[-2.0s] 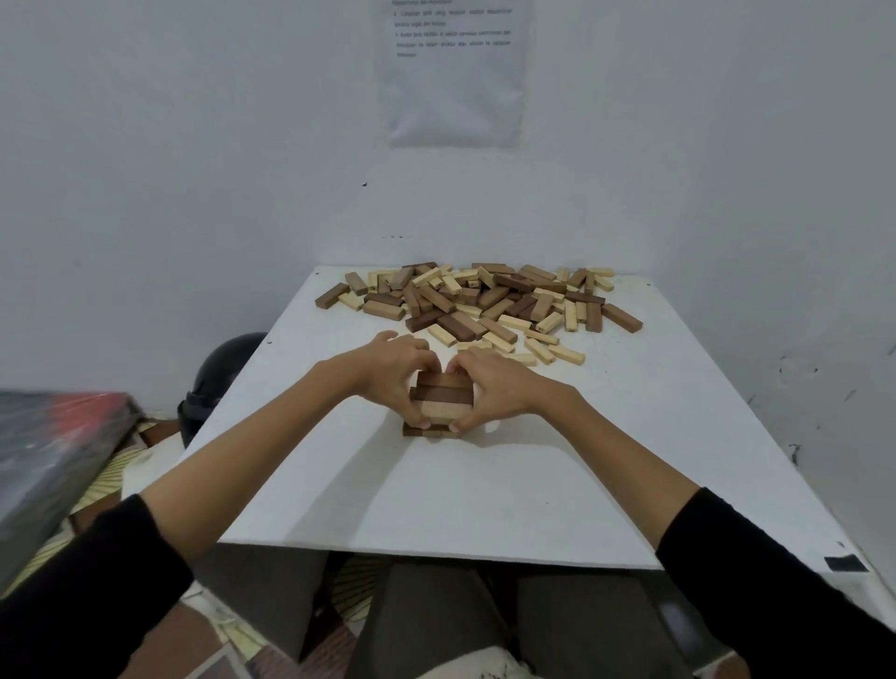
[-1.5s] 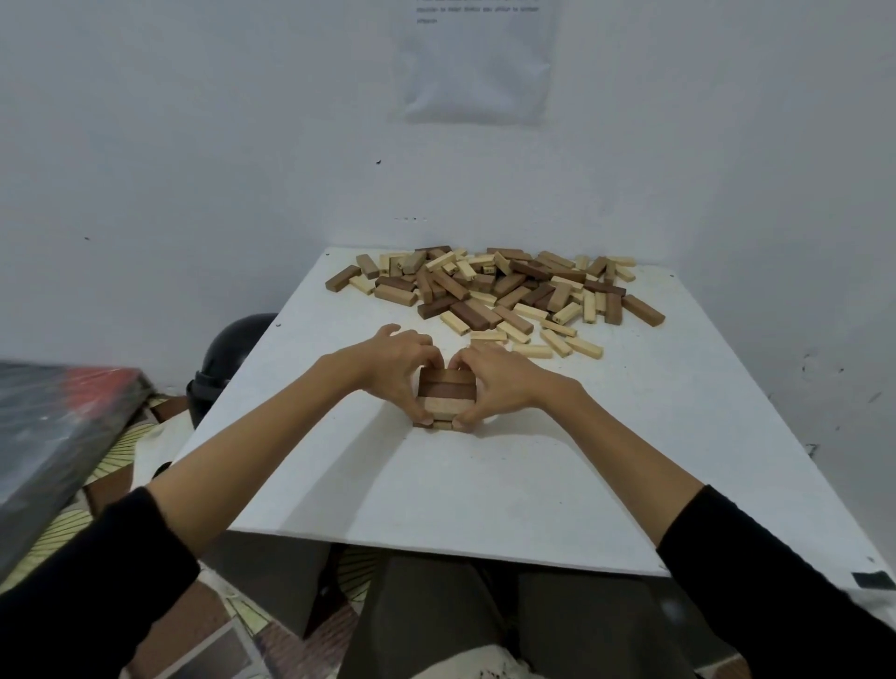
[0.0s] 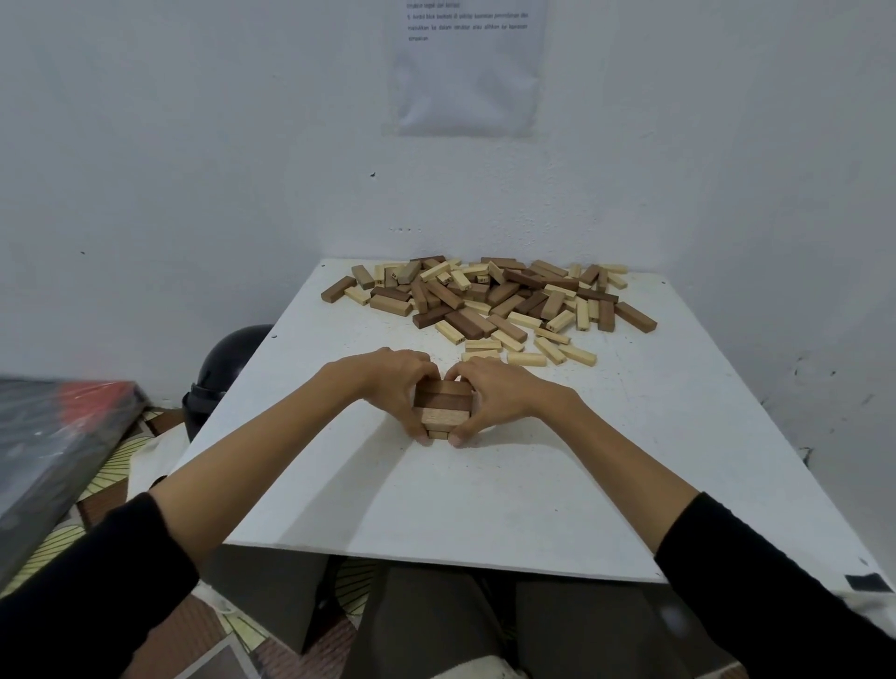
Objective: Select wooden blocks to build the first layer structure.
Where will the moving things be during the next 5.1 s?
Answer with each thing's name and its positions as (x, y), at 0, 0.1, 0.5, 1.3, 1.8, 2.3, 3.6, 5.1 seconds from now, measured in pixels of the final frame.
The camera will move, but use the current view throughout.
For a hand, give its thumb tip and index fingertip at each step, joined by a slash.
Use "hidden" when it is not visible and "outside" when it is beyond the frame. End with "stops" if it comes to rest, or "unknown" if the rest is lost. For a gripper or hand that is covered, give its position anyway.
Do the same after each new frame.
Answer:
medium brown wooden block: hidden hidden hidden (441, 300) (436, 288) (508, 317) (540, 417) (543, 417)
dark brown wooden block: hidden hidden hidden hidden hidden (547, 355) (559, 420) (564, 421)
tan wooden block: hidden hidden hidden hidden hidden (552, 299) (580, 420) (594, 425)
left hand: (434, 438)/(441, 385) (436, 430)/(444, 377) (452, 336)/(454, 321) (438, 300)/(433, 283) (434, 297)/(428, 283) (521, 332)/(520, 299) (568, 450)/(554, 374) (564, 447)/(558, 373)
right hand: (447, 437)/(444, 379) (448, 427)/(446, 371) (477, 356)/(478, 323) (453, 326)/(467, 312) (461, 320)/(457, 307) (526, 322)/(531, 316) (578, 457)/(554, 380) (596, 452)/(569, 387)

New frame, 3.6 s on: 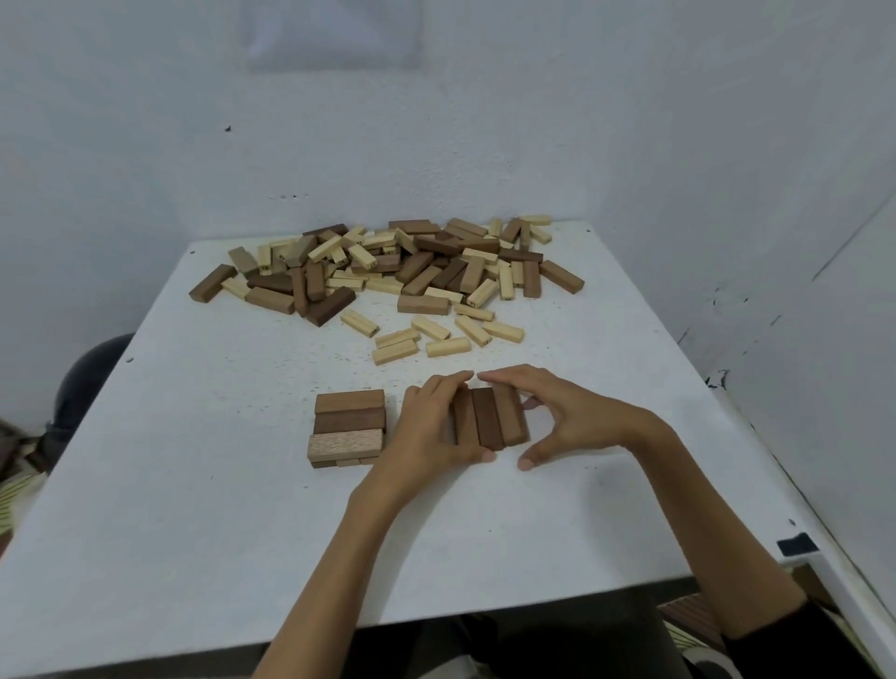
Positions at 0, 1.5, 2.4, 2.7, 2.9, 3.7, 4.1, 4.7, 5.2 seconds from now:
medium brown wooden block: (465, 417) (468, 416) (388, 375) (316, 403) (314, 412) (319, 418) stops
dark brown wooden block: (487, 417) (493, 418) (414, 374) (340, 402) (336, 411) (341, 418) stops
tan wooden block: (510, 413) (525, 412) (440, 369) (368, 394) (363, 403) (368, 411) stops
left hand: (498, 452)/(476, 365) (494, 449)/(480, 362) (416, 412)/(419, 310) (345, 439)/(344, 335) (337, 443)/(338, 347) (342, 458)/(343, 351) (347, 468)/(349, 358) (349, 469)/(339, 347) (352, 516)/(319, 376)
right hand: (510, 458)/(476, 373) (529, 445)/(496, 373) (429, 412)/(403, 325) (353, 437)/(328, 349) (348, 444)/(325, 357) (353, 454)/(330, 356) (367, 463)/(341, 353) (367, 461)/(350, 341) (365, 510)/(381, 375)

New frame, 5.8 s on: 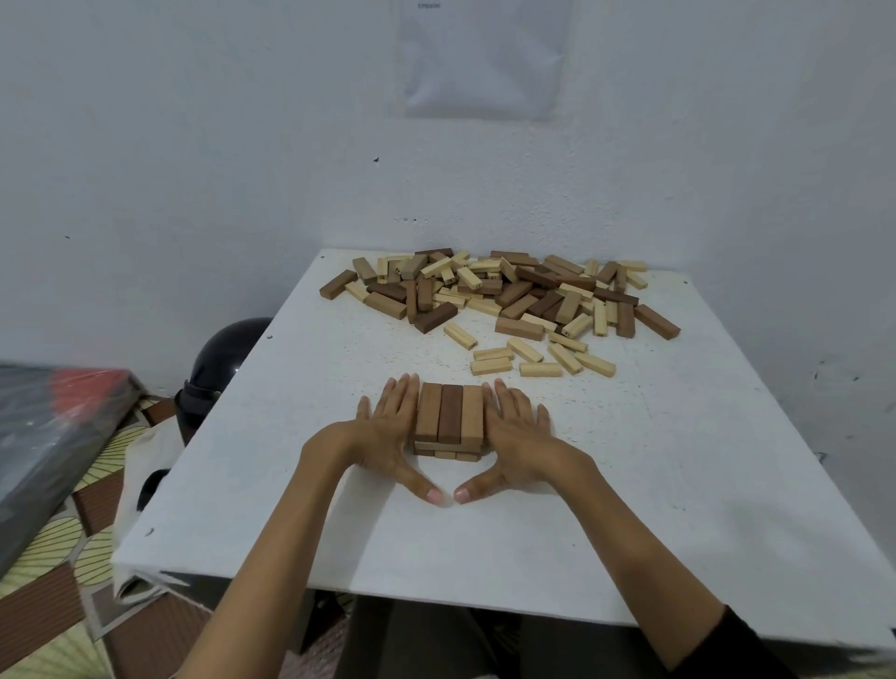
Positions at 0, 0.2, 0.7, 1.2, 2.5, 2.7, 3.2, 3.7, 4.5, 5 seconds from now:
dark brown wooden block: (435, 316) (435, 316) (440, 313) (444, 313) (475, 298) (522, 293) (568, 411) (562, 439) (550, 440) hidden
light brown wooden block: (519, 329) (519, 329) (519, 329) (512, 325) (519, 295) (559, 307) (607, 433) (613, 458) (579, 431) (573, 423)
medium brown wooden block: (519, 307) (519, 307) (517, 303) hidden hidden (556, 318) (628, 447) (650, 426) (611, 436) (592, 434)
left hand: (438, 498)/(422, 376) (392, 454)/(410, 358) (441, 312)/(438, 290) (448, 316)/(439, 302) (470, 308)/(475, 290) (516, 309)/(517, 288) (561, 420)/(566, 396) (588, 475)/(582, 397) (555, 492)/(574, 389) (613, 458)/(569, 367)
right hand: (450, 494)/(481, 380) (495, 451)/(498, 366) (521, 309)/(505, 297) (501, 328)/(505, 316) (519, 311)/(514, 294) (556, 324)/(549, 304) (608, 447)/(587, 421) (626, 435)/(635, 406) (617, 473)/(599, 401) (613, 465)/(593, 385)

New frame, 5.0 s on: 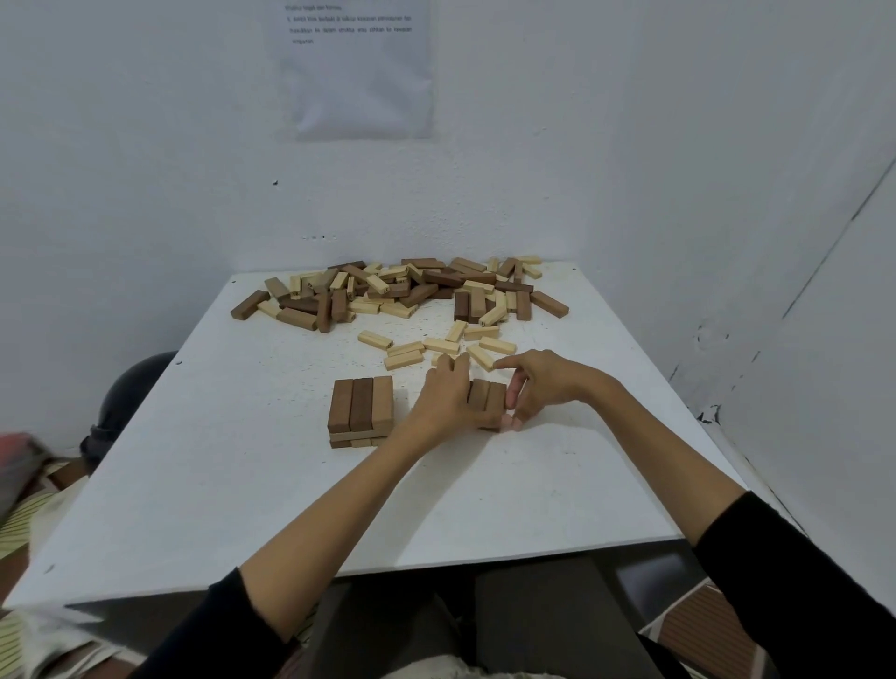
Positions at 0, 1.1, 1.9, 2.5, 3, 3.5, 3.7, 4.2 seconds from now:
dark brown wooden block: hidden (463, 386) (476, 385) (476, 385) (476, 385) (465, 362) (434, 351) (366, 366)
light brown wooden block: (477, 398) (477, 400) (479, 399) (475, 399) (476, 399) (465, 376) (434, 366) (367, 382)
medium brown wooden block: (494, 405) (480, 415) (480, 416) (478, 415) (479, 414) (467, 393) (433, 383) (366, 400)
left hand: (512, 421)/(469, 350) (430, 354)/(442, 346) (502, 439)/(477, 360) (481, 425)/(480, 373) (488, 427)/(481, 379) (471, 405)/(469, 360) (439, 395)/(442, 345) (371, 413)/(379, 358)
right hand: (514, 428)/(494, 363) (525, 341)/(507, 337) (491, 439)/(514, 367) (466, 447)/(496, 371) (464, 448)/(493, 372) (449, 433)/(484, 349) (416, 428)/(455, 339) (348, 455)/(395, 355)

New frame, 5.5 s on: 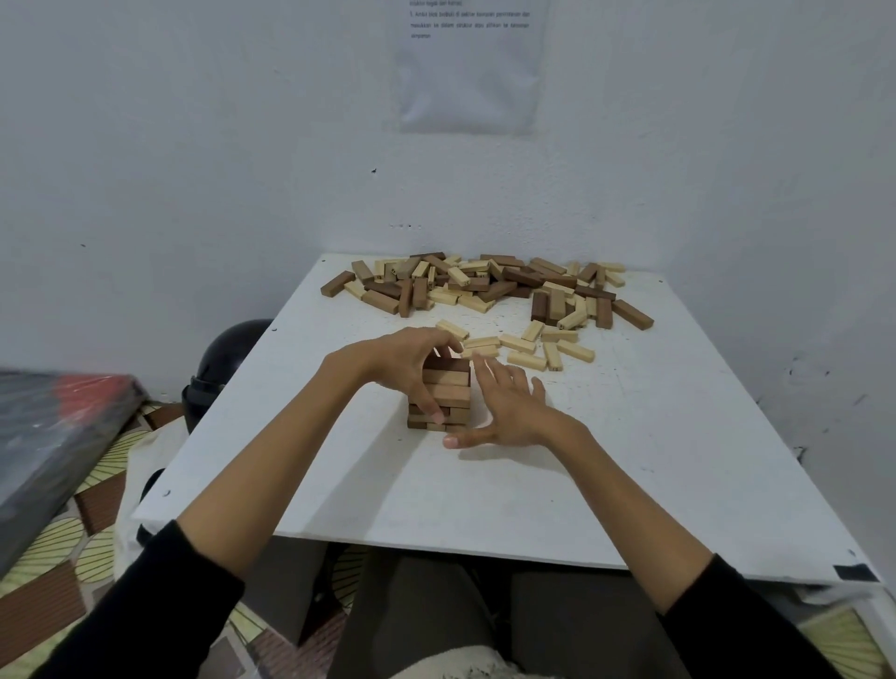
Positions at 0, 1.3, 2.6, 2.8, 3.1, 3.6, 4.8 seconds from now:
left hand: (445, 414)/(461, 349) (374, 336)/(426, 334) (372, 343)/(419, 337) (378, 344)/(426, 341) (382, 343)/(428, 341) (383, 336)/(427, 339) (395, 346)/(434, 344)
right hand: (441, 439)/(476, 345) (488, 331)/(463, 335) (493, 337)/(468, 336) (481, 337)/(456, 338) (476, 336)/(453, 336) (450, 410)/(453, 351) (435, 408)/(443, 351)

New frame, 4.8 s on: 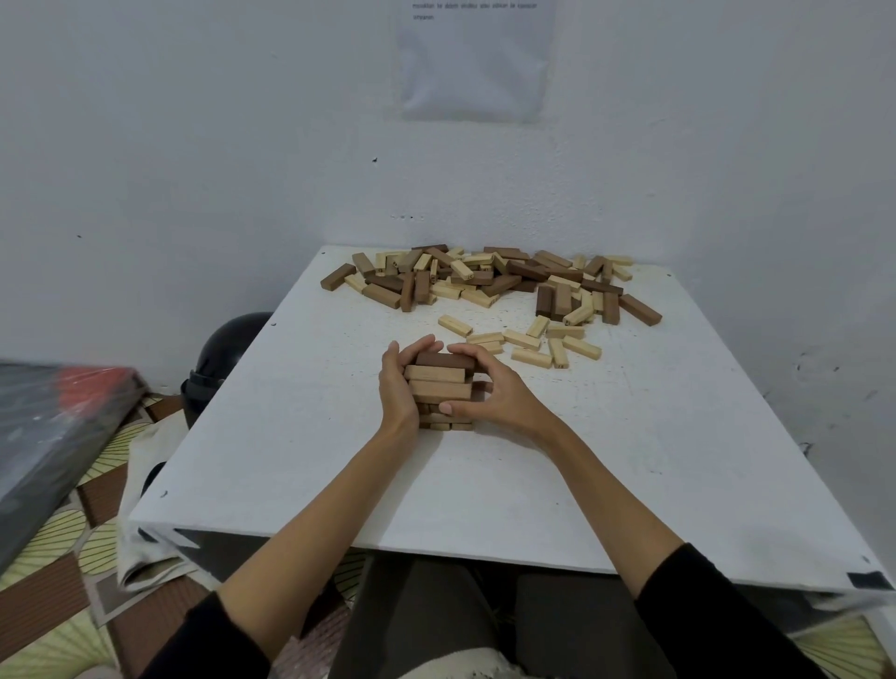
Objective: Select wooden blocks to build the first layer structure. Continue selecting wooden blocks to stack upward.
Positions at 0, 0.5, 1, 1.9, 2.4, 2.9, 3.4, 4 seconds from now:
dark brown wooden block: hidden hidden hidden (485, 277) (493, 290) (508, 280) (515, 286) (521, 265)
brown wooden block: hidden hidden hidden hidden (475, 276) (480, 277) (482, 278) (484, 259)
left hand: (396, 343)/(436, 341) (391, 343)/(428, 337) (389, 343)/(424, 336) (475, 278)/(478, 262) (470, 283)/(482, 256) (473, 278)/(478, 259) (476, 279)/(481, 263) (489, 268)/(483, 255)
right hand: (438, 407)/(446, 349) (424, 412)/(460, 329) (430, 382)/(454, 332) (481, 290)/(483, 261) (486, 302)/(493, 265) (516, 288)/(506, 271) (526, 290)/(516, 279) (527, 279)/(516, 264)

